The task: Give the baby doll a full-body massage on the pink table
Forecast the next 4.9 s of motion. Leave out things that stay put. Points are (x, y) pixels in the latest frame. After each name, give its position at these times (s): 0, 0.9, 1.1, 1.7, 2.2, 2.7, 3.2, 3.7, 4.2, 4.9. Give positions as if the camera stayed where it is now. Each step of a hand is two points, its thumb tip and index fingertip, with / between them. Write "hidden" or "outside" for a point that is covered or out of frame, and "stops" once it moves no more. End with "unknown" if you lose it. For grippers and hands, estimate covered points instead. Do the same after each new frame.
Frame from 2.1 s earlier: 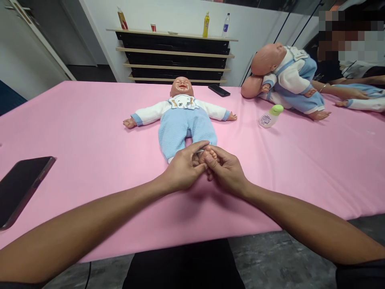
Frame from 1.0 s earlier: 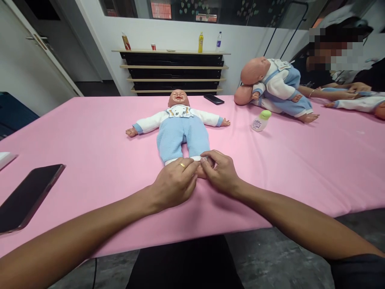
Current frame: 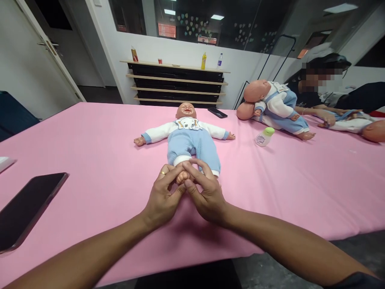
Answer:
left hand: (188, 181)/(188, 164) (187, 182)/(185, 159) (186, 181)/(182, 156) (193, 184)/(190, 160) (188, 179)/(186, 159) (188, 179)/(187, 159) (193, 184)/(189, 160) (192, 182)/(195, 165) (187, 181)/(191, 164) (193, 191)/(194, 164)
right hand: (188, 184)/(183, 163) (191, 181)/(189, 163) (190, 183)/(184, 165) (193, 173)/(183, 172) (192, 175)/(184, 169) (192, 176)/(185, 167) (194, 173)/(185, 170) (194, 177)/(189, 168) (192, 181)/(190, 168) (183, 187)/(194, 182)

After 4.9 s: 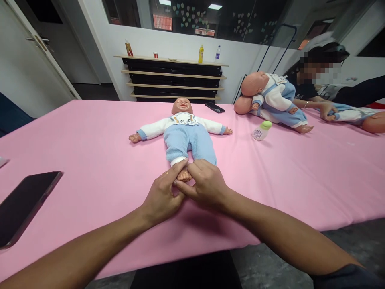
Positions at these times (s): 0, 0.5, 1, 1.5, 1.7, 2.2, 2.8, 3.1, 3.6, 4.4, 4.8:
left hand: (187, 186)/(187, 159) (187, 184)/(188, 162) (181, 178)/(190, 167) (185, 179)/(189, 164) (182, 177)/(188, 164) (186, 183)/(191, 165) (182, 177)/(189, 166) (179, 176)/(187, 164) (187, 182)/(190, 166) (184, 178)/(188, 163) (180, 177)/(187, 163)
right hand: (176, 182)/(188, 177) (178, 179)/(188, 178) (184, 176)/(189, 179) (186, 173)/(191, 179) (186, 174)/(192, 181) (180, 180)/(193, 181) (187, 174)/(191, 181) (184, 177)/(191, 182) (187, 178)/(190, 176) (190, 175)/(182, 169) (187, 177)/(179, 168)

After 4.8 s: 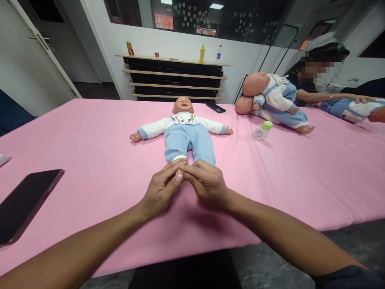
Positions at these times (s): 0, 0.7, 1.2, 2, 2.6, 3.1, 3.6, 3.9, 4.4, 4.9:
left hand: (181, 176)/(188, 162) (180, 173)/(187, 162) (185, 178)/(190, 164) (185, 179)/(189, 164) (184, 178)/(189, 163) (182, 177)/(188, 163) (183, 181)/(183, 158) (185, 182)/(190, 170) (186, 184)/(192, 181) (186, 185)/(191, 184)
right hand: (188, 176)/(179, 167) (187, 177)/(180, 165) (189, 173)/(183, 169) (188, 175)/(182, 170) (190, 174)/(184, 169) (189, 175)/(185, 173) (188, 176)/(180, 170) (193, 173)/(185, 169) (210, 149)/(206, 147) (204, 150)/(211, 138)

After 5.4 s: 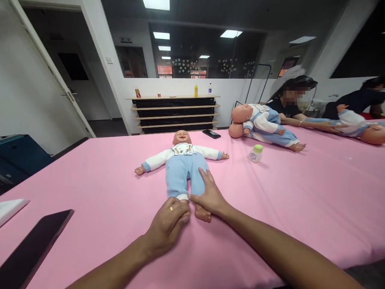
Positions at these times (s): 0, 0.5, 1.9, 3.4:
left hand: (184, 215)/(192, 214) (184, 215)/(194, 210) (186, 151)/(184, 143) (179, 180)/(187, 182)
right hand: (192, 197)/(201, 168) (196, 200)/(200, 171) (182, 157)/(180, 147) (205, 170)/(202, 166)

